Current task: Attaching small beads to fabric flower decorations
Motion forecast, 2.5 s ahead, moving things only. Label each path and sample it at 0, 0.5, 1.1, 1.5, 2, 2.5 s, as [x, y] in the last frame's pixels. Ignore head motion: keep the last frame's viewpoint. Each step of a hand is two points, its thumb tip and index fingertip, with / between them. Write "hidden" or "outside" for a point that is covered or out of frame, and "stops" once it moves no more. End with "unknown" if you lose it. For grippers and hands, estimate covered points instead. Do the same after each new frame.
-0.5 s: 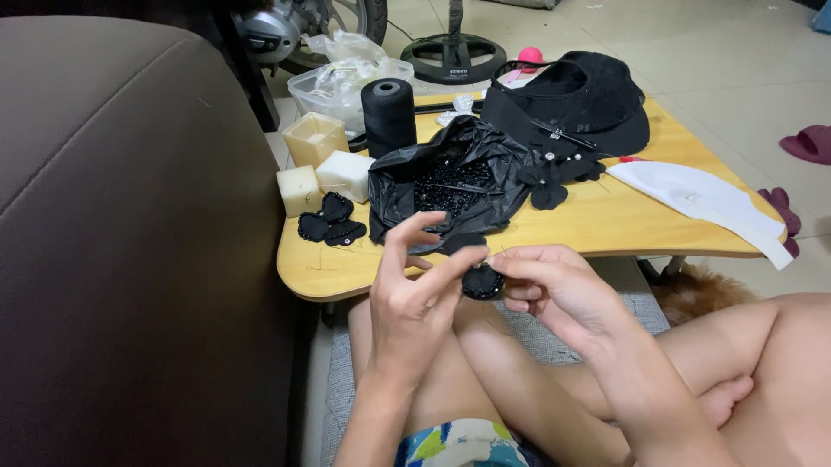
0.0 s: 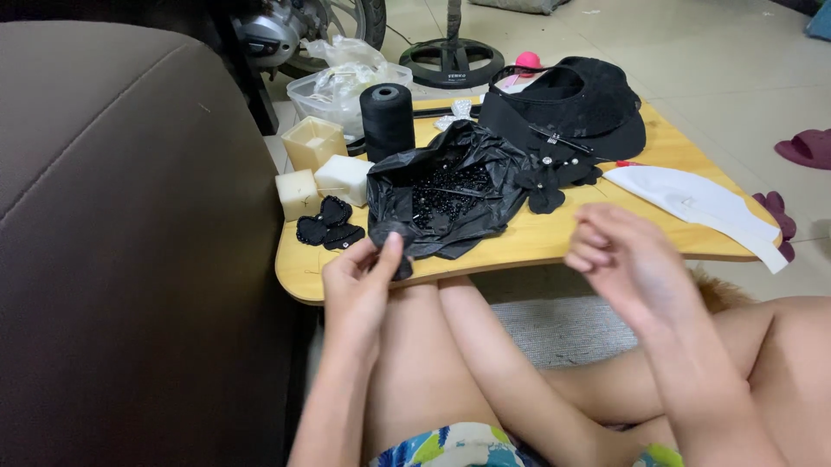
black beaded fabric flower: [395, 250] [421, 264] [439, 265] [445, 267] stops
left hand: [395, 244]/[403, 235] [425, 242]/[432, 261] [447, 241]/[448, 272] [453, 244]/[451, 278] stops
right hand: [592, 208]/[579, 214] [534, 235]/[523, 235] [499, 258]/[481, 251] [506, 263]/[484, 263] stops

